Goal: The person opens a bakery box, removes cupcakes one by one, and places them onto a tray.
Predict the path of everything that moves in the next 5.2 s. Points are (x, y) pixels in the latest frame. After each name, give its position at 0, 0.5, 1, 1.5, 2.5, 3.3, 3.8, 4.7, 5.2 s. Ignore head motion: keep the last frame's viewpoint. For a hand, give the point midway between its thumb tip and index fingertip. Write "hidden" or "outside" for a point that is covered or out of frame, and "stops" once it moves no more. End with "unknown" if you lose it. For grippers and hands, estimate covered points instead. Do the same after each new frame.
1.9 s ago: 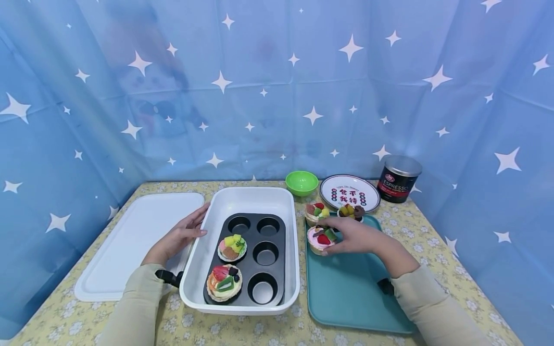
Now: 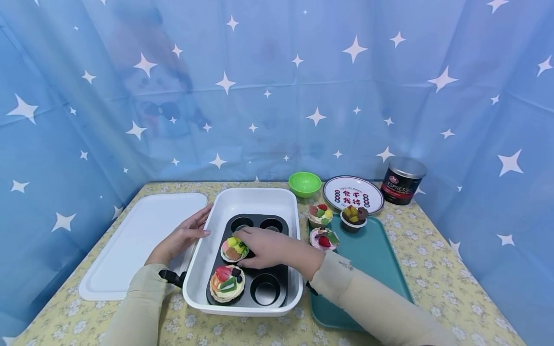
dark cupcake with yellow and pink fruit topping: (235, 250) (234, 250) (234, 250) (234, 251) (238, 241) (255, 230) (282, 222) (344, 211) (360, 216)
right hand: (241, 249) (239, 251) (240, 251) (239, 252) (243, 242) (261, 234) (287, 226) (348, 215) (368, 217)

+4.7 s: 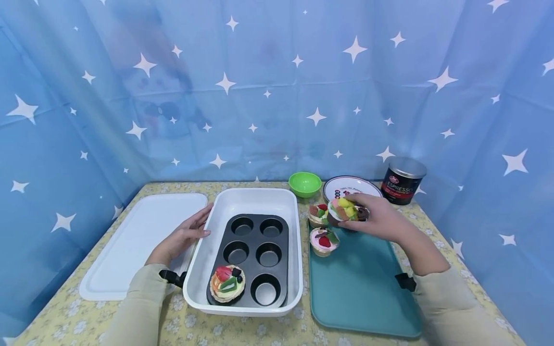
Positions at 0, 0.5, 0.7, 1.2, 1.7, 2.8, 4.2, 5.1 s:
dark cupcake with yellow and pink fruit topping: (344, 211) (360, 216) (360, 219) (360, 228) (358, 236) (358, 242) stops
right hand: (348, 215) (368, 217) (369, 222) (368, 230) (364, 238) (365, 243) (359, 231) (256, 269)

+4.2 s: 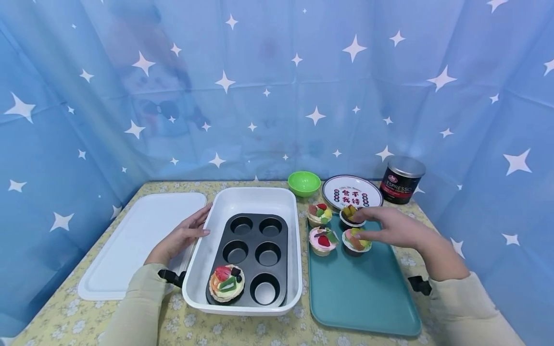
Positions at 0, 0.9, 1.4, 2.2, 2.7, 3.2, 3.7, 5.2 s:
cream cupcake with strawberry and green topping: (227, 284) (227, 284) (226, 283) (226, 284) (226, 283) (226, 284) (228, 282) (239, 259)
right hand: (359, 230) (256, 268) (232, 282) (234, 285) (232, 285) (233, 286) (235, 285) (247, 260)

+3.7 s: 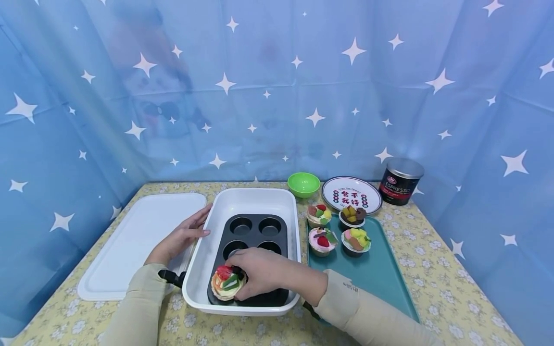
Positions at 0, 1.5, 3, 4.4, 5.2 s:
cream cupcake with strawberry and green topping: (228, 283) (239, 259) (318, 255) (330, 278) (333, 282)
right hand: (235, 285) (247, 259) (326, 255) (339, 277) (340, 281)

